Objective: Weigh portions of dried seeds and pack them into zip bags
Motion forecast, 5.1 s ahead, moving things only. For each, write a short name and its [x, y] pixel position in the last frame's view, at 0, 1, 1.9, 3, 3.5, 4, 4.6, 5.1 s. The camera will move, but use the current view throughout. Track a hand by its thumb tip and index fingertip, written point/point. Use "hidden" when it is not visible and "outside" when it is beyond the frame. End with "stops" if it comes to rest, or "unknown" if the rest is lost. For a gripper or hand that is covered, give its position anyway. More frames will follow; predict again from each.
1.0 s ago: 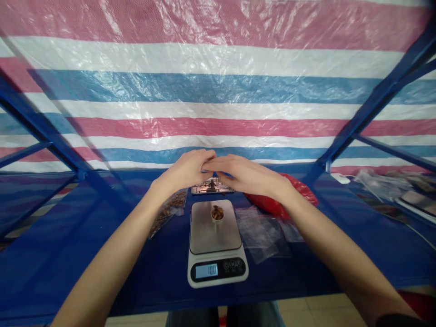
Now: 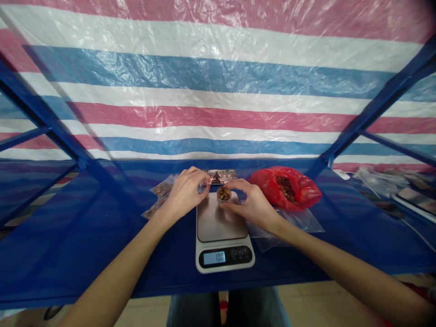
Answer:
small clear plastic cup: [223, 195] [205, 182] [240, 186] hidden hidden hidden hidden hidden
small clear zip bag: [204, 185] [199, 187] [195, 186] [223, 192] [225, 200] [228, 204] [221, 194] [227, 200]
left hand: [206, 185]/[209, 184] [206, 185]/[206, 178] [209, 172]/[202, 169] [221, 174]/[220, 185] [228, 180]/[225, 189] [232, 183]/[228, 193] [218, 173]/[217, 181] [229, 184]/[227, 187]
right hand: [220, 204]/[220, 192] [206, 185]/[203, 178] [240, 187]/[242, 187] [233, 179]/[236, 190] [232, 181]/[230, 193] [231, 185]/[231, 199] [235, 182]/[233, 190] [233, 184]/[232, 189]

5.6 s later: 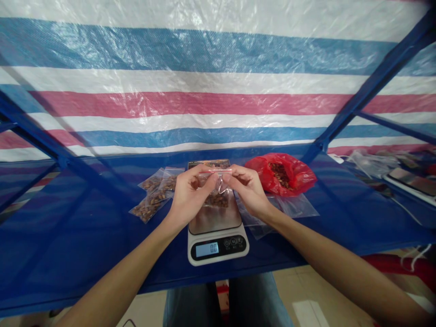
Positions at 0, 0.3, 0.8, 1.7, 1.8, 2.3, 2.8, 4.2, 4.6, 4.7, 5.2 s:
small clear zip bag: [218, 189] [217, 189] [214, 192] [167, 183] stops
left hand: [221, 174]/[219, 178] [221, 175]/[218, 178] [216, 173]/[215, 179] [165, 167]/[171, 167] [165, 165]/[171, 165] [166, 166]/[174, 168] [161, 166]/[169, 171] [157, 164]/[165, 170] [160, 165]/[167, 173] stops
right hand: [222, 176]/[220, 180] [223, 177]/[221, 181] [221, 176]/[221, 182] [235, 178]/[230, 169] [233, 176]/[229, 174] [219, 175]/[213, 175] [223, 173]/[219, 173] unknown

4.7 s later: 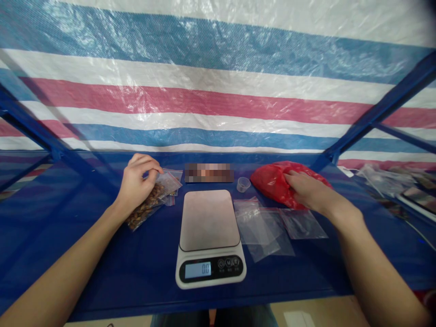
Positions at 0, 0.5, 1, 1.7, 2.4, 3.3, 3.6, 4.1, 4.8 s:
right hand: [292, 186]/[276, 181] [280, 179]/[267, 181] [264, 172]/[257, 172] [236, 182]/[231, 181] [237, 184]/[234, 185] [241, 188]/[235, 193] [241, 188]/[233, 193] [239, 189]/[230, 192] [235, 190]/[229, 194]

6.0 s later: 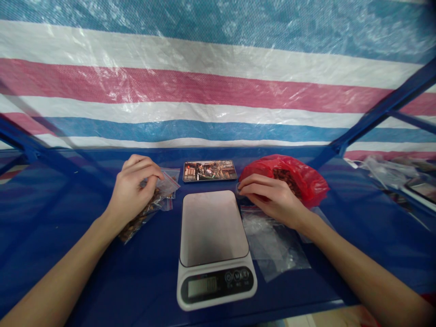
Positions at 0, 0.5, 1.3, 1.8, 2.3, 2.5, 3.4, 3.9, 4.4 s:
left hand: [156, 172]/[163, 182] [154, 172]/[162, 182] [155, 172]/[162, 182] [156, 172]/[164, 182] [151, 173]/[161, 182] [147, 175]/[159, 184] [148, 185]/[158, 198] [150, 184]/[160, 196] [140, 185]/[151, 194]
right hand: [245, 192]/[239, 200] [245, 193]/[240, 199] [242, 193]/[240, 195] [245, 189]/[240, 191] [276, 178]/[268, 180] [275, 180]/[260, 174] [274, 176]/[258, 177] [279, 180]/[268, 171] [280, 177]/[264, 171]

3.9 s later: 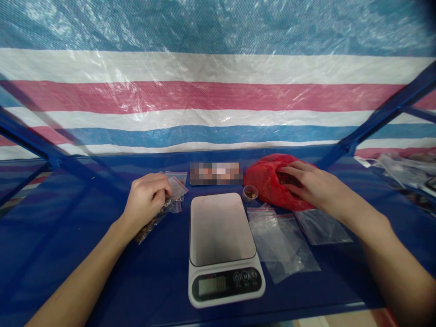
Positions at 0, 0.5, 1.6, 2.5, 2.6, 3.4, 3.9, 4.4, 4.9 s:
left hand: [160, 188]/[169, 200] [151, 189]/[162, 198] [150, 190]/[163, 198] [149, 190]/[161, 199] [149, 190]/[161, 199] [152, 192]/[163, 201] stops
right hand: [285, 181]/[274, 173] [286, 178]/[270, 173] [282, 171]/[276, 175] [248, 190]/[248, 193] [248, 191]/[248, 193] [281, 166]/[276, 167] [292, 182]/[275, 179] [283, 178]/[275, 183] [286, 176]/[274, 172]

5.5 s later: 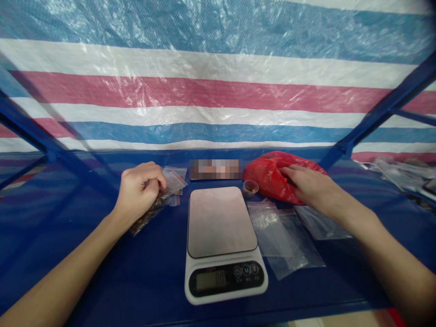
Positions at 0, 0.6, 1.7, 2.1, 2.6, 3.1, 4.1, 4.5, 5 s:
right hand: [291, 179]/[276, 170] [286, 179]/[269, 176] [260, 168]/[261, 171] [246, 182]/[246, 186] [245, 183]/[244, 189] [247, 183]/[245, 187] [246, 182]/[237, 177] [245, 183]/[237, 179] [254, 180]/[253, 185]

